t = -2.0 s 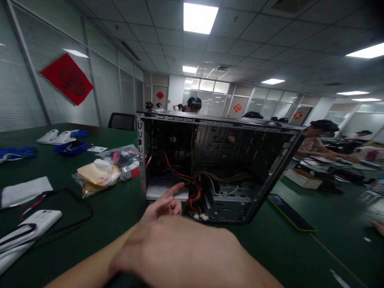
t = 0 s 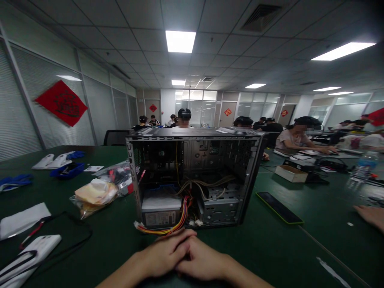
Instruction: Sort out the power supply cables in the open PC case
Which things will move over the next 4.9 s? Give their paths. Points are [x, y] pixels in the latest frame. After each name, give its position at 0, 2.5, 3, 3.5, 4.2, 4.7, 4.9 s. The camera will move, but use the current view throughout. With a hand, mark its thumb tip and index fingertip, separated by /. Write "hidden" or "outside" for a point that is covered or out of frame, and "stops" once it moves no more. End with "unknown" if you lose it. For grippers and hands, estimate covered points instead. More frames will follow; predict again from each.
multicolored power cable bundle with white connector: [167, 231] [169, 243] [197, 242] [198, 237] [194, 230] [193, 224] [192, 225]
right hand: [179, 271]/[171, 275] [166, 253]/[165, 237] [187, 253]/[189, 253] [189, 241]/[183, 254] [188, 234]/[189, 248] [192, 220]/[186, 233] [193, 221]/[186, 233]

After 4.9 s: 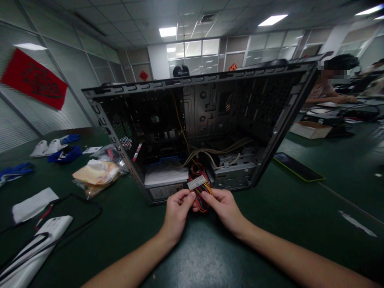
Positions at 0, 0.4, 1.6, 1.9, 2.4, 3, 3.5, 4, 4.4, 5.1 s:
left hand: [197, 193]/[196, 204] [197, 195]/[200, 197] [197, 194]/[205, 189] [198, 195]/[205, 187] [198, 196]/[205, 195] [202, 205]/[203, 195] [201, 204]/[204, 203] [201, 202]/[205, 201] stops
right hand: [202, 193]/[195, 204] [202, 194]/[197, 206] [207, 193]/[199, 206] [207, 193]/[199, 206] [207, 193]/[198, 207] [202, 201]/[207, 220] [201, 202]/[203, 221] [201, 205]/[209, 222] [202, 199]/[208, 216] [200, 206]/[208, 219]

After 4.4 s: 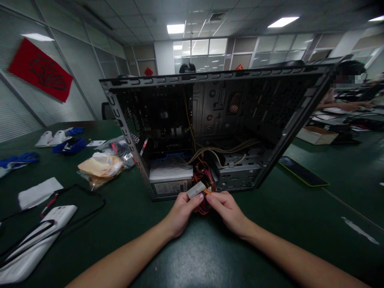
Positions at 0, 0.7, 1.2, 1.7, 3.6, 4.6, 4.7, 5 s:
multicolored power cable bundle with white connector: [204, 196] [205, 196] [205, 200] [205, 202] [200, 197] [161, 137] stops
left hand: [204, 196]/[209, 196] [205, 197]/[209, 197] [205, 200]/[210, 199] [200, 195]/[214, 191] [187, 191]/[206, 195] [201, 195]/[213, 214] [203, 195]/[213, 216] [206, 197]/[214, 218]
right hand: [206, 196]/[211, 213] [204, 203]/[210, 216] [204, 209]/[205, 219] [202, 209]/[205, 219] [204, 210]/[198, 194] [166, 147]/[160, 146] stops

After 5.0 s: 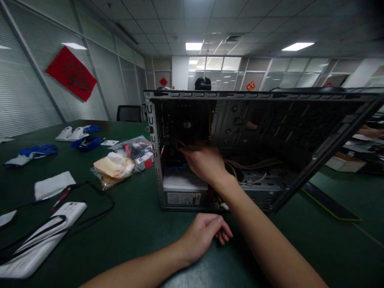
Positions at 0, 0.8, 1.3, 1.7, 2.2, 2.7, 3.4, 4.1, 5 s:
multicolored power cable bundle with white connector: [183, 145] [183, 143] [182, 143] [182, 143] [182, 143] [201, 163] [229, 250] [226, 254] [227, 256]
left hand: [224, 214]/[230, 238] [223, 214]/[229, 240] [223, 214]/[229, 240] [223, 213]/[228, 239] [221, 212]/[225, 227] unknown
right hand: [187, 155]/[179, 151] [186, 155]/[179, 148] [185, 155]/[181, 151] [183, 152]/[179, 149] [181, 152]/[178, 150] [171, 220]/[168, 223] [202, 231]/[202, 230] [203, 229]/[201, 227] [203, 229]/[200, 227]

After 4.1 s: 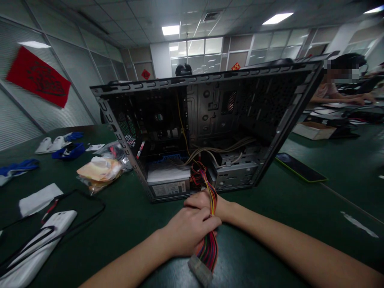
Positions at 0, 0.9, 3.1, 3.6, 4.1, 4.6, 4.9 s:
multicolored power cable bundle with white connector: [211, 232] [211, 233] [208, 225] [207, 224] [204, 228] [175, 213] [190, 196]
left hand: [215, 237]/[215, 229] [220, 241]/[216, 229] [216, 231]/[211, 225] [215, 230]/[211, 226] [214, 238]/[211, 229] [185, 214]/[184, 184] [179, 188]/[196, 195]

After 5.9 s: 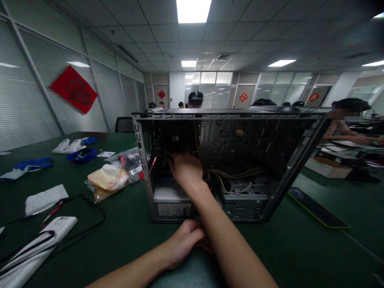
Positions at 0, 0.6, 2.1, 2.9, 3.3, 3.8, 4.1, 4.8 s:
multicolored power cable bundle with white connector: [170, 157] [173, 154] [172, 155] [188, 175] [186, 210] [201, 244] [210, 232] [211, 221]
left hand: [212, 233]/[218, 232] [215, 237]/[219, 243] unknown
right hand: [172, 159]/[175, 162] [174, 158]/[178, 160] [172, 156]/[176, 160] [137, 279]/[150, 263] [189, 266]/[193, 265] [188, 276]/[200, 270] [207, 238]/[207, 247] [203, 219]/[203, 239]

